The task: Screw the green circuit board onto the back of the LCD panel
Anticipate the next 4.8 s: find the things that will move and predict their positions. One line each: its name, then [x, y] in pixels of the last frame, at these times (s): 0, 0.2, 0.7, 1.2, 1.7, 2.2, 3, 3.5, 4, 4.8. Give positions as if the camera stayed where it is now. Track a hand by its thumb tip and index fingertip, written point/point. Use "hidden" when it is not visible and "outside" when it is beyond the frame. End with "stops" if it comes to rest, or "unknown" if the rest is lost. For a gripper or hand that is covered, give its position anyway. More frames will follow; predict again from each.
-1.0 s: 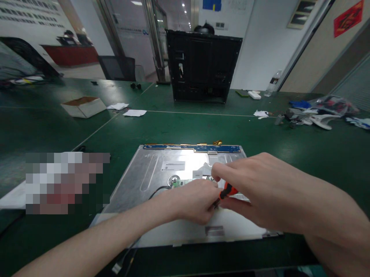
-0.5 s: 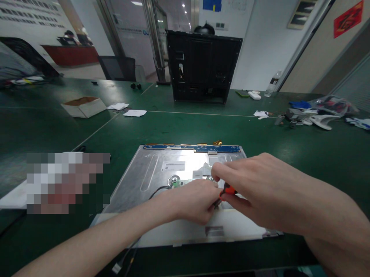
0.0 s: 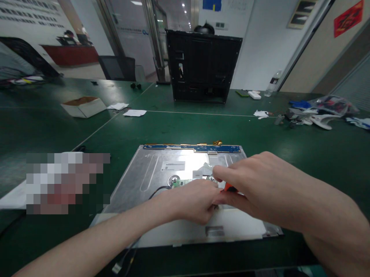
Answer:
orange and black screwdriver: [229, 188] [227, 189] [224, 197] [226, 190] [224, 197] [228, 192] [228, 191] [225, 193] [228, 189] [227, 193]
right hand: [224, 191]/[225, 191] [224, 190]/[224, 193] [233, 199]/[221, 199] [225, 190]/[223, 192] [228, 202]/[220, 198] [224, 194]/[224, 196] [224, 195]/[226, 195] [229, 198]/[222, 196] [227, 192]/[223, 194] [229, 195]/[222, 196]

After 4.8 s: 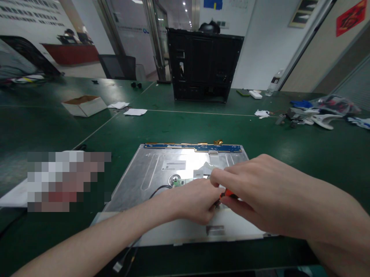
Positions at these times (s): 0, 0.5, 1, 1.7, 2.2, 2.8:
right hand: [230, 196]/[222, 197] [231, 197]/[218, 195] [225, 204]/[222, 201] [227, 192]/[221, 193] stops

